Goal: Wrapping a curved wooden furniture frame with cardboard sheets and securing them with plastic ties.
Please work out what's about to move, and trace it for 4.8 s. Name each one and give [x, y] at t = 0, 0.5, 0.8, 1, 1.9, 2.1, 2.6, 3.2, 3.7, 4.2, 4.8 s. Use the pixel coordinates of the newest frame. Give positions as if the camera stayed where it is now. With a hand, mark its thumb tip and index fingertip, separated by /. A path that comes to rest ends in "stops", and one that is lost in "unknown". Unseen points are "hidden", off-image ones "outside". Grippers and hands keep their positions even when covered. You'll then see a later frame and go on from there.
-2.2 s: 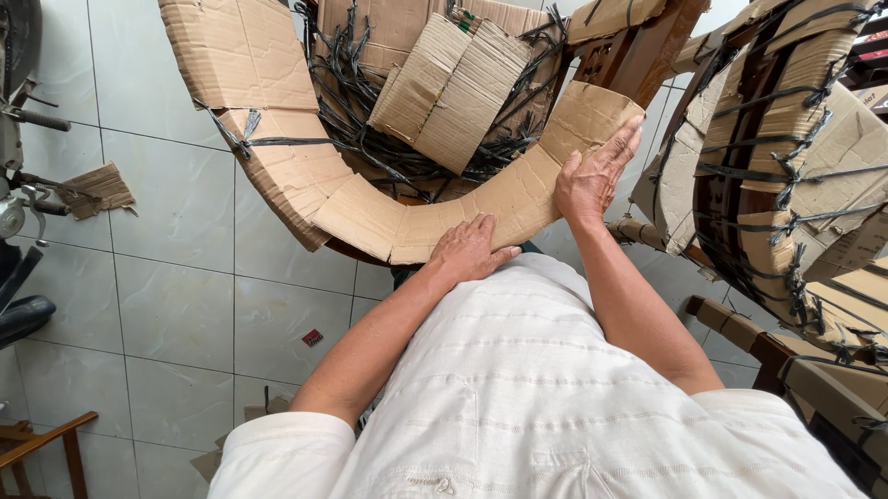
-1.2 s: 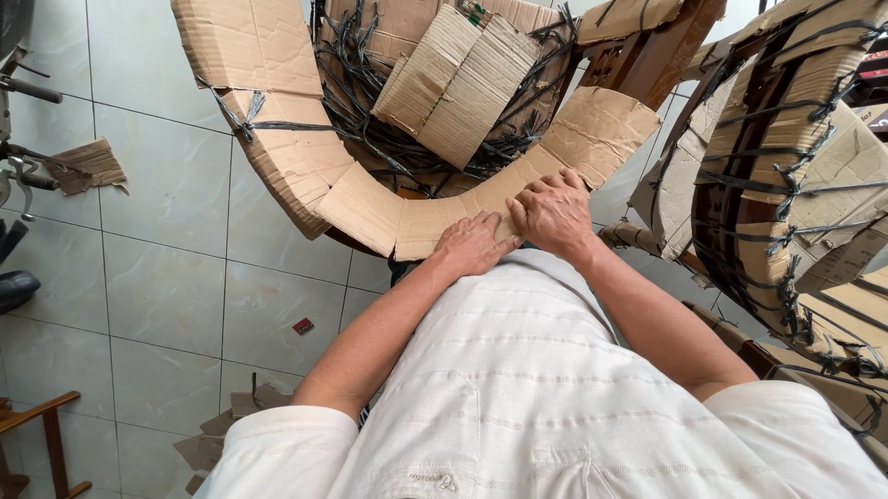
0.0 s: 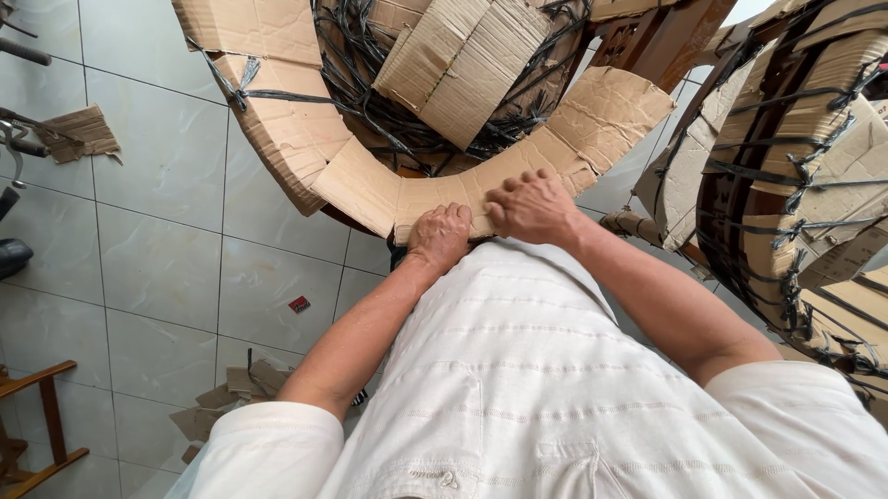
long curved cardboard sheet: [499, 180] [493, 180] [500, 178] [510, 178] [515, 173] [523, 171] [511, 162] [521, 177] [490, 184] [507, 179] [511, 183]
black plastic tie: hidden hidden hidden hidden hidden hidden hidden hidden [395, 148] [422, 66] [520, 65]
left hand: [464, 230]/[459, 223] [423, 244]/[412, 219] [438, 250]/[415, 223] [451, 251]/[425, 222] [477, 225]/[452, 223] [477, 239]/[449, 224] [467, 250]/[460, 216] [457, 242]/[456, 210] [458, 236]/[457, 205] [460, 239]/[456, 208] [457, 236]/[458, 216]
right hand: [485, 207]/[492, 207] [473, 250]/[479, 208] [493, 235]/[490, 209] [499, 230]/[500, 208] [486, 211]/[486, 211] [471, 216]/[475, 210] [463, 232]/[468, 204] [437, 165]/[448, 184] [403, 164]/[404, 159] [420, 66]/[417, 50] [515, 61]/[502, 37]

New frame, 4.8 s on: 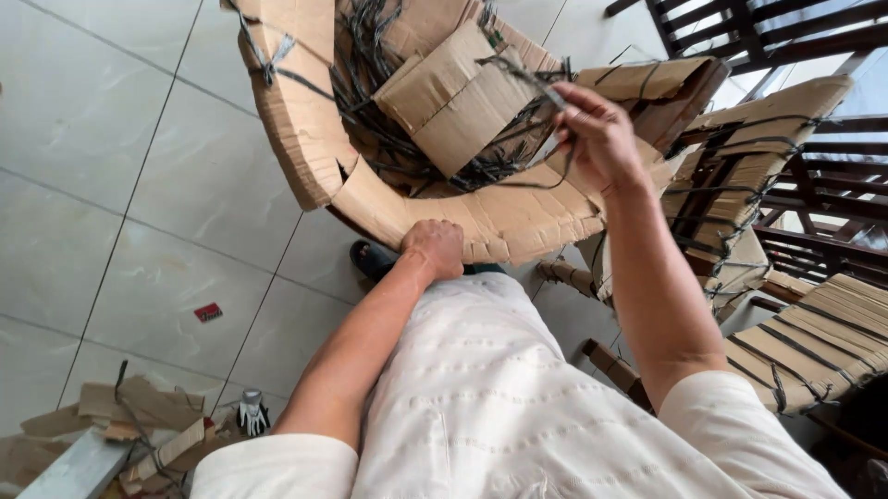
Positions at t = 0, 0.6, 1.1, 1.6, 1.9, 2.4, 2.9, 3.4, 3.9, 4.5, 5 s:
long curved cardboard sheet: [516, 219] [522, 223] [527, 235] [543, 245] [552, 239] [526, 221] [504, 204] stops
black plastic tie: [566, 118] [522, 194] [511, 206] [515, 209] [516, 202] [487, 212] [442, 227] [449, 240] [454, 247] [454, 251] [447, 253]
left hand: [457, 260]/[455, 241] [452, 255]/[450, 235] [447, 262]/[456, 228] [433, 272]/[427, 267] [456, 265]/[443, 255] [443, 284]/[445, 294] [428, 299]/[419, 311] [460, 257]/[465, 270] [465, 265]/[470, 261] [463, 257]/[468, 257] [439, 256]/[437, 265]
right hand: [564, 114]/[554, 91] [453, 195]/[454, 198] [449, 222]/[448, 220] [447, 223]/[450, 225] [449, 219]/[455, 220] [460, 216]/[462, 221] [478, 245]/[479, 250] [476, 252]/[483, 260] [465, 270]/[470, 268] [463, 245]/[468, 254] [460, 261]/[465, 260]

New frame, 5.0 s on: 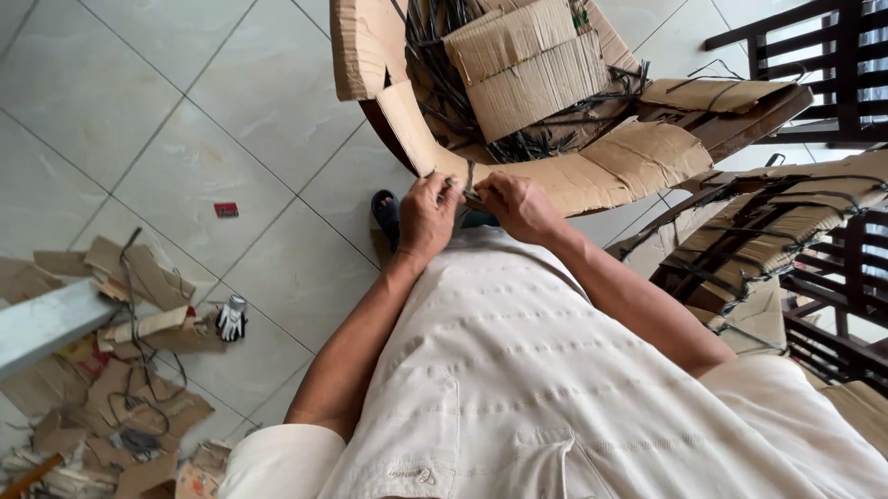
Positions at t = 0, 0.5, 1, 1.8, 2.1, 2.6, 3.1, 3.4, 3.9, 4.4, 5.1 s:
black plastic tie: [469, 180] [464, 186] [467, 182] [463, 202] [463, 200] [464, 205] [475, 193] [476, 178] [482, 171] [479, 171] [468, 183]
left hand: [460, 178]/[455, 190] [461, 182]/[463, 192] [443, 188]/[451, 199] [458, 230]/[457, 214] [456, 216]/[457, 203] [457, 243]/[452, 243] [466, 196]/[470, 223] [485, 189]/[477, 202] [482, 190]/[473, 198] [476, 194]/[468, 199] [452, 212]/[459, 208]
right hand: [479, 192]/[483, 195] [479, 192]/[476, 187] [474, 202]/[457, 196] [472, 201]/[468, 200] [469, 196]/[469, 202] [462, 185]/[468, 189] [463, 177]/[468, 181] [462, 179]/[469, 183] [514, 226]/[519, 195] [541, 217]/[538, 198] [479, 211]/[468, 196]

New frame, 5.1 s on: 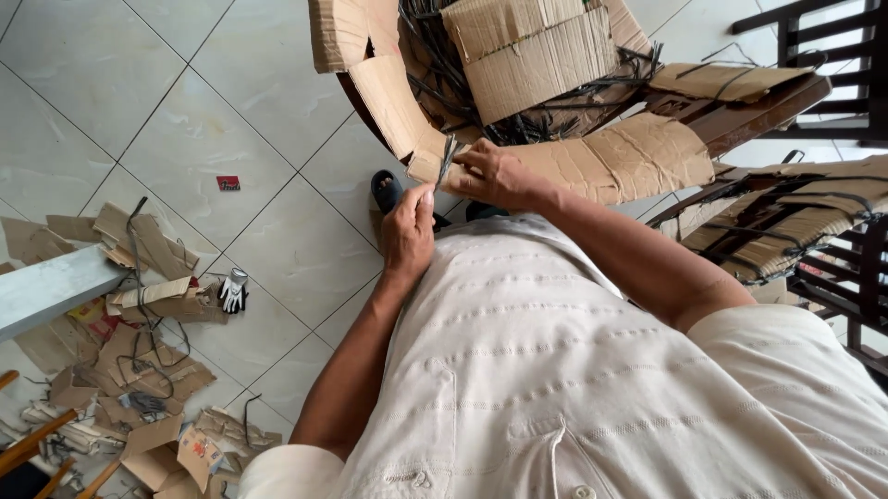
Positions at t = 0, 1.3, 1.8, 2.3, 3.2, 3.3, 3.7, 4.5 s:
left hand: [426, 194]/[435, 189] [385, 200]/[398, 200] [435, 203]/[445, 178] [439, 192]/[456, 173] [444, 154]/[446, 165] [447, 155]/[432, 152] [445, 165]/[446, 178] [436, 153]/[441, 165]
right hand: [456, 194]/[446, 178] [450, 146]/[450, 153] [449, 148]/[451, 155] [448, 148]/[448, 154] [464, 131]/[460, 141] [463, 132]/[464, 138] [447, 140]/[442, 138] [452, 172]/[449, 166]

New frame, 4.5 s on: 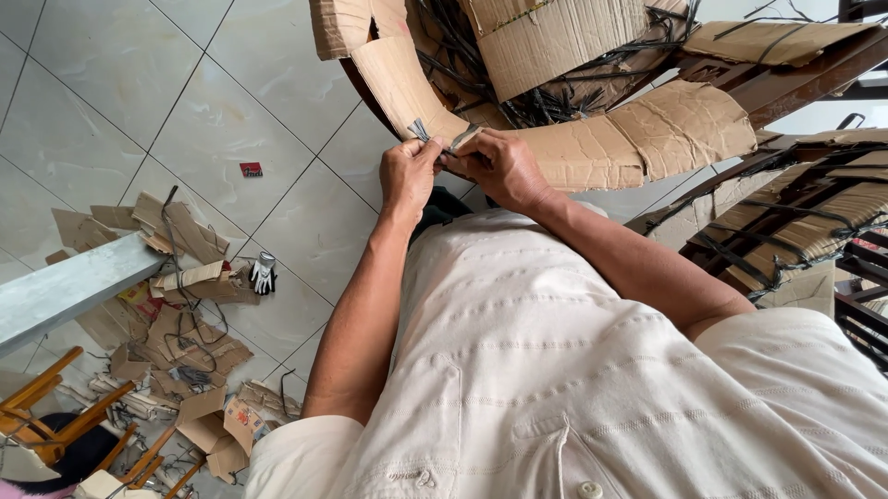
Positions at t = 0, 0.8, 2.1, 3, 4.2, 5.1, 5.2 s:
left hand: [440, 141]/[446, 153] [440, 141]/[444, 153] [446, 165]/[446, 164] [445, 164]/[446, 164] [448, 167]/[445, 178] [557, 197]/[548, 136] [551, 204]/[548, 153]
right hand: [457, 160]/[454, 155] [451, 156]/[454, 155] [453, 153]/[450, 155] [453, 158]/[454, 158] [451, 118]/[460, 141] [705, 114]/[735, 105] [720, 119]/[732, 108]

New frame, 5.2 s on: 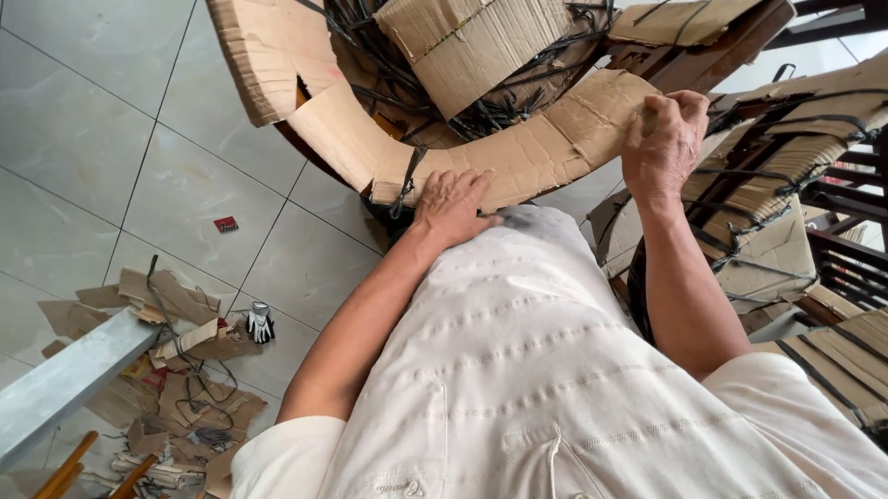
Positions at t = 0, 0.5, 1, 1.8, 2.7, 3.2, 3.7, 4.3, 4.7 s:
long curved cardboard sheet: [508, 164] [510, 167] [508, 168] [500, 163] [494, 178] [485, 181] [441, 130] [454, 137] [469, 156]
black plastic tie: hidden hidden hidden hidden hidden hidden hidden [394, 72] outside
left hand: [504, 220]/[491, 172] [475, 210]/[485, 183] [497, 223]/[478, 181] [503, 206]/[486, 184] [506, 211]/[488, 171] [330, 126]/[289, 137] [305, 117]/[291, 132] [310, 122]/[295, 136] [316, 124]/[299, 138]
right hand: [639, 114]/[648, 102] [648, 130]/[676, 105] [633, 115]/[671, 81] [500, 165]/[505, 163] [470, 144]/[496, 143] [482, 136]/[489, 131] [412, 83]/[403, 66] [397, 73]/[410, 76] outside

